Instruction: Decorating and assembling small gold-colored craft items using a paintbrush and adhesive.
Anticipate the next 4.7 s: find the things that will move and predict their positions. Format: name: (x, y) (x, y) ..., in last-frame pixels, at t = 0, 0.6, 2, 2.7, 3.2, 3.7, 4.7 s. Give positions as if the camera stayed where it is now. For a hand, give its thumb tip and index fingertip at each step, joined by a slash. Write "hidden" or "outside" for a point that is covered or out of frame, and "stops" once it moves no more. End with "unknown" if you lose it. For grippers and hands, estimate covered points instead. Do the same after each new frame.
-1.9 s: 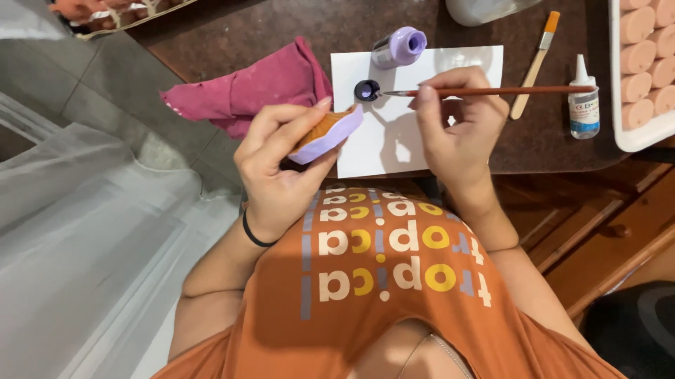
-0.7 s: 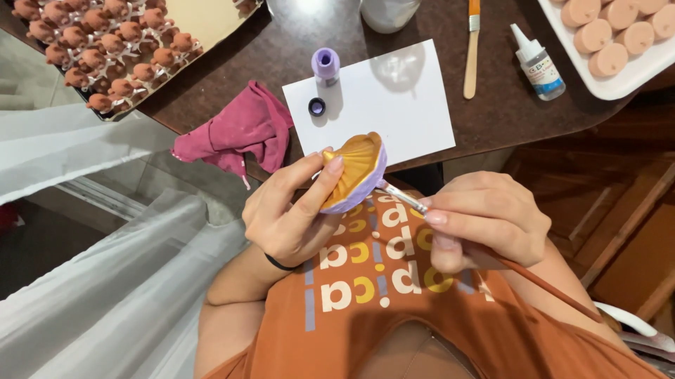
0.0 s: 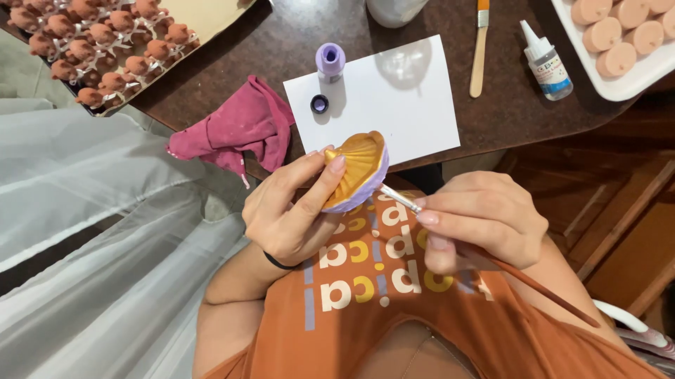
gold and lavender shell-shaped dish: (353, 173) (350, 171) (320, 171) (284, 171) (284, 160) (314, 168) (329, 176)
long red-brown paintbrush: (487, 256) (505, 212) (526, 175) (388, 150) (441, 119) (524, 142) (446, 251)
left hand: (324, 182)/(337, 162) (321, 185)/(336, 164) (310, 181)/(295, 164) (291, 171)/(265, 162) (281, 170)/(279, 163) (323, 182)/(305, 153) (292, 189)/(314, 164)
right hand: (433, 231)/(425, 216) (470, 205)/(456, 198) (464, 166)/(457, 161) (350, 134)/(345, 136) (383, 113)/(380, 115) (501, 138)/(503, 125) (409, 235)/(392, 218)

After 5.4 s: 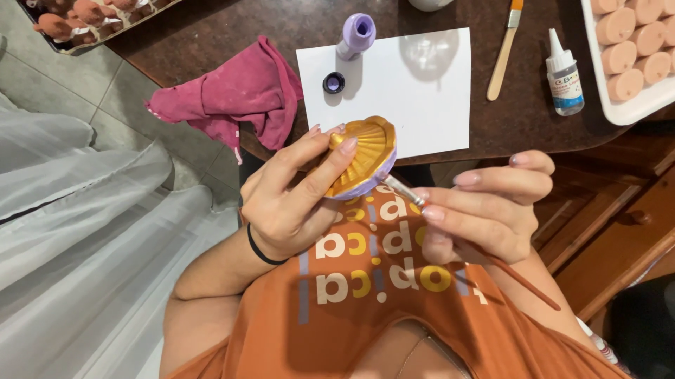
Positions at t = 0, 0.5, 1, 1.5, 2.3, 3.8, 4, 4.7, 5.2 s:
gold and lavender shell-shaped dish: (358, 158) (357, 159) (329, 150) (301, 140) (317, 141) (365, 118) (368, 132) (368, 114) (358, 142)
long red-brown paintbrush: (470, 242) (470, 242) (504, 223) (488, 132) (473, 124) (568, 40) (567, 39) (450, 92) (580, 93)
left hand: (323, 173)/(346, 148) (319, 175)/(345, 149) (293, 167)/(309, 140) (299, 142)/(286, 127) (311, 140)/(303, 125) (370, 125)/(375, 101) (377, 137)/(382, 108) (378, 124)/(383, 102) (338, 135)/(365, 119)
right hand: (445, 231)/(423, 214) (443, 233)/(422, 215) (471, 192)/(460, 190) (445, 99)/(439, 86) (419, 73)/(409, 76) (496, 36)/(488, 28) (456, 33)/(445, 30) (405, 44)/(392, 56) (540, 96)/(541, 88)

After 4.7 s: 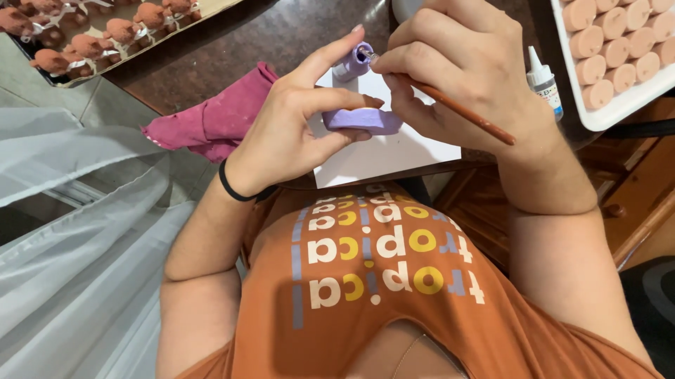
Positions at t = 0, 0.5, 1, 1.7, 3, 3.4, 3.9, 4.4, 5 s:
gold and lavender shell-shaped dish: (362, 120) (353, 146) (362, 151) (361, 149) (365, 157) stops
long red-brown paintbrush: (439, 97) (556, 95) (512, 196) (459, 234) (479, 230) (480, 225) (473, 234) (479, 228) (471, 236)
left hand: (371, 129)/(376, 108) (334, 140)/(359, 124) (326, 157)/(360, 133) (325, 157)/(357, 132) (339, 172)/(356, 145) (350, 175)/(355, 144) (350, 177)/(353, 148) (347, 177)/(353, 148) (342, 177)/(351, 148)
right hand: (396, 53)/(384, 65) (521, 99)/(521, 92) (481, 176)/(471, 178) (432, 214)/(420, 204) (457, 214)/(447, 207) (457, 210)/(448, 200) (447, 218)/(437, 205) (452, 214)/(442, 203) (442, 228)/(432, 212)

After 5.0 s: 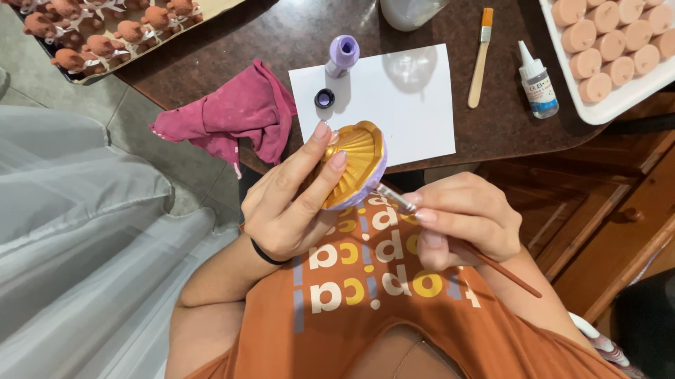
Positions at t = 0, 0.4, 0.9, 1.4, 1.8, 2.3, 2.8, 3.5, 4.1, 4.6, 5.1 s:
gold and lavender shell-shaped dish: (350, 165) (349, 164) (349, 163) (349, 164) (344, 160) (344, 160) (347, 167) (344, 159) (349, 163) (346, 168) (296, 171)
long red-brown paintbrush: (457, 240) (451, 247) (457, 251) (468, 240) (496, 234) (492, 235) (527, 223) (490, 241) (495, 235) (504, 183) (455, 130)
left hand: (331, 184)/(338, 156) (335, 188)/(339, 156) (332, 186)/(339, 155) (329, 184)/(339, 156) (327, 194)/(339, 158) (325, 181)/(342, 162) (333, 171)/(332, 152) (309, 167)/(337, 148) (313, 176)/(341, 156) (326, 177)/(336, 161) (308, 176)/(294, 148)
right hand: (429, 233)/(419, 217) (423, 241)/(411, 223) (428, 237)/(415, 222) (445, 219)/(432, 211) (457, 205)/(441, 198) (446, 205)/(430, 199) (505, 209)/(502, 196) (440, 221)/(433, 218) (441, 218)/(434, 214) (458, 180)/(454, 179) (401, 121)/(397, 116)

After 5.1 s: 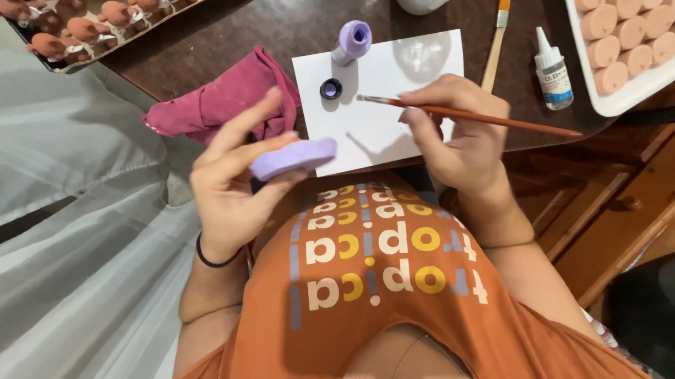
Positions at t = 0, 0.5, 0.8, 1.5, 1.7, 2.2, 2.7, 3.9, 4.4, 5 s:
gold and lavender shell-shaped dish: (294, 158) (336, 158) (337, 154) (340, 144) (336, 139) (343, 140) (336, 138) stops
long red-brown paintbrush: (468, 116) (404, 99) (397, 98) (534, 128) (490, 204) (457, 227) (462, 217) (454, 222) (451, 226) (444, 229)
left hand: (307, 164)/(293, 133) (342, 166)/(349, 141) (342, 162)/(348, 138) (327, 142)/(341, 123) (329, 140)/(328, 120) (316, 152)/(337, 134) (307, 158)/(335, 134) (312, 156)/(335, 136) (309, 156)/(334, 136) (315, 158)/(335, 136)
right hand: (409, 104)/(405, 99) (356, 95)/(353, 90) (352, 94)/(349, 87) (501, 119)/(490, 121) (444, 182)/(435, 179) (419, 200)/(406, 188) (434, 191)/(422, 187) (426, 197)/(414, 191) (421, 206)/(410, 197) (413, 215)/(401, 200)

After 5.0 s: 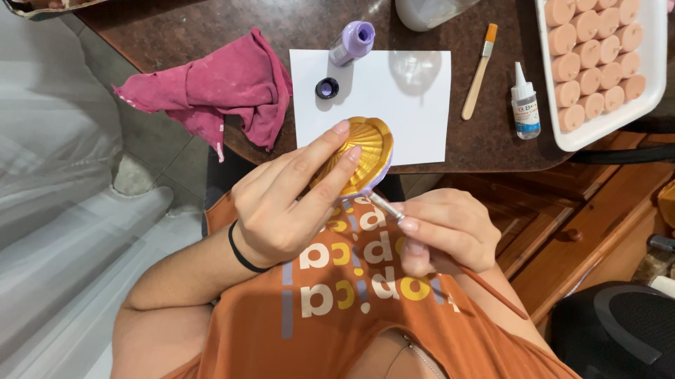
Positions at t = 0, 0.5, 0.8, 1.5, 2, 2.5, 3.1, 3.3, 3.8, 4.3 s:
gold and lavender shell-shaped dish: (355, 157) (355, 155) (355, 155) (356, 156) (355, 155) (352, 153) (351, 152) (352, 153) (354, 152) (343, 171)
long red-brown paintbrush: (446, 254) (445, 257) (447, 259) (453, 258) (462, 257) (469, 250) (451, 266) (474, 245) (479, 239) (524, 199)
left hand: (332, 170)/(355, 151) (332, 166)/(355, 151) (324, 168)/(355, 150) (334, 169)/(356, 149) (329, 166)/(355, 148) (313, 168)/(351, 149) (314, 168)/(352, 147) (313, 166)/(351, 148) (319, 171)/(352, 147) (319, 169)/(340, 155)
right hand: (417, 237)/(405, 222) (413, 238)/(402, 224) (413, 244)/(402, 227) (423, 232)/(411, 223) (428, 229)/(416, 218) (434, 214)/(425, 202) (410, 237)/(402, 219) (432, 216)/(422, 202) (442, 205)/(429, 192) (482, 159)/(480, 151)

